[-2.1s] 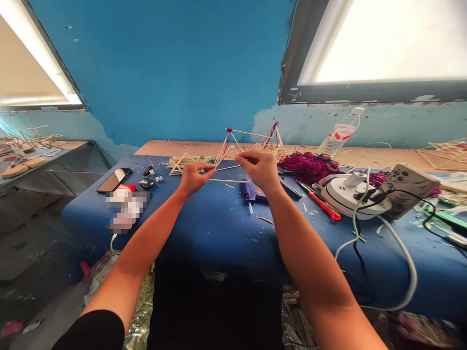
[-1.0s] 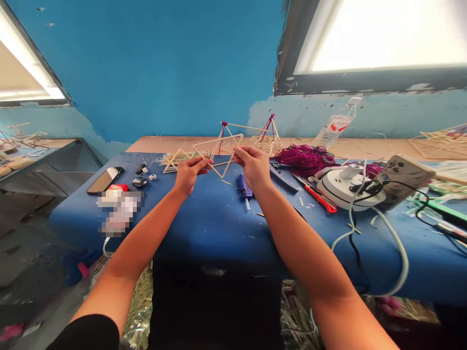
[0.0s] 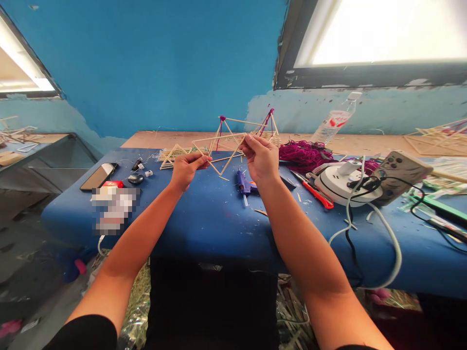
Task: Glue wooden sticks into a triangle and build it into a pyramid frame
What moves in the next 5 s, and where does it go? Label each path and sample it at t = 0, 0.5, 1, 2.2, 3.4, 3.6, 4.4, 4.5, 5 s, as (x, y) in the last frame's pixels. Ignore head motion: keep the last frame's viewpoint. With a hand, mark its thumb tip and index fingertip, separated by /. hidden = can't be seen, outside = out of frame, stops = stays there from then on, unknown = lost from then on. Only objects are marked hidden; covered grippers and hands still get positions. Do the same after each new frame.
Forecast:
wooden stick triangle: (220, 150) (221, 150) (219, 150) (219, 150) (222, 188) (221, 189) (220, 191) (220, 190) (222, 184)
left hand: (211, 156)/(209, 157) (211, 155)/(208, 157) (209, 154)/(207, 156) (210, 155)/(207, 158) (216, 163)/(213, 167) (215, 164)/(211, 169) (216, 166)/(214, 168) (216, 167)/(214, 167) (218, 171)/(216, 170)
right hand: (245, 135)/(245, 137) (246, 134)/(246, 139) (245, 132)/(244, 139) (241, 138)/(243, 137) (216, 168)/(217, 168) (214, 169)/(215, 169) (214, 170)/(217, 169) (215, 169)/(217, 168) (218, 163)/(221, 163)

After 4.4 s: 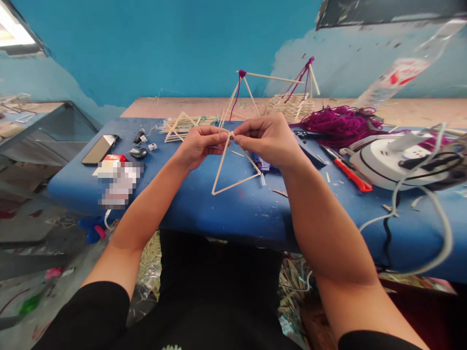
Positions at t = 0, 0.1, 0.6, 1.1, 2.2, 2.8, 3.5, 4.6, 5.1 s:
wooden stick triangle: (234, 167) (234, 167) (238, 160) (229, 127) (226, 117) (226, 120) (218, 127) (218, 145) (217, 145)
left hand: (232, 136)/(227, 139) (231, 137)/(228, 138) (233, 143)/(230, 141) (211, 115)/(207, 115) (204, 110)/(199, 111) (205, 113)/(201, 114) (200, 113)/(197, 112) (210, 121)/(204, 122) (208, 125)/(205, 123)
right hand: (228, 142)/(232, 140) (229, 140)/(232, 139) (234, 132)/(237, 133) (276, 85)/(263, 108) (261, 100)/(258, 107) (261, 97)/(259, 104) (252, 115)/(254, 126) (240, 150)/(248, 161) (239, 158)/(246, 157)

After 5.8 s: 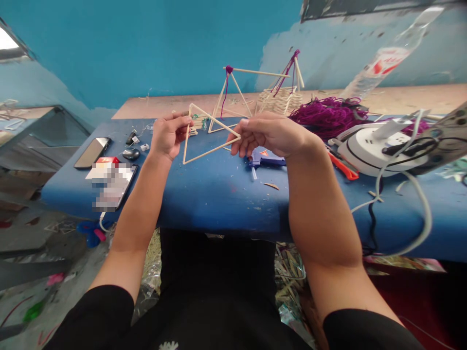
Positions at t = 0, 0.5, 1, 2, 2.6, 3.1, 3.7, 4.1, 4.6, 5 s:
wooden stick triangle: (205, 135) (203, 133) (203, 134) (202, 134) (202, 133) (200, 131) (210, 123) (211, 119) (207, 113) (201, 111)
left hand: (193, 117)/(189, 116) (192, 116)/(187, 116) (191, 118)/(187, 116) (189, 119)/(186, 119) (187, 118)/(186, 118) (187, 117)/(184, 116) (193, 113)/(190, 110) (194, 107)/(191, 114) (191, 110)/(187, 108) (185, 107)/(182, 103)
right hand: (228, 119)/(230, 144) (223, 133)/(235, 148) (221, 133)/(231, 146) (220, 133)/(230, 146) (223, 119)/(232, 139) (226, 127)/(233, 137) (235, 111)/(238, 114) (238, 105)/(240, 106) (233, 112)/(236, 106) (229, 116)/(230, 113)

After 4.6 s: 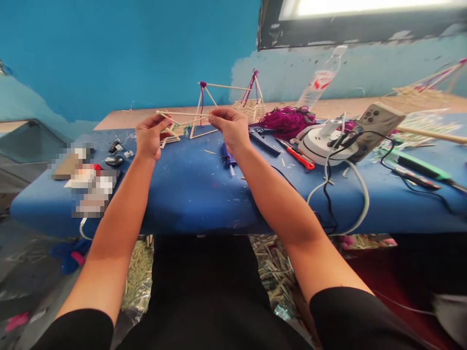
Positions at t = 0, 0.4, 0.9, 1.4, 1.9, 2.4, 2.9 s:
wooden stick triangle: (186, 120) (181, 119) (177, 126) (185, 125) (182, 128) (186, 124) (184, 124)
left hand: (172, 117)/(169, 116) (167, 115)/(164, 112) (165, 122)/(162, 120) (172, 121)/(172, 122) (173, 128)/(172, 125) (176, 130)/(171, 122) (177, 129)/(170, 121)
right hand: (209, 118)/(210, 114) (206, 122)/(207, 119) (199, 124)/(198, 122) (205, 121)/(207, 118) (202, 123)/(205, 121) (209, 115)/(210, 115) (208, 118)/(208, 118)

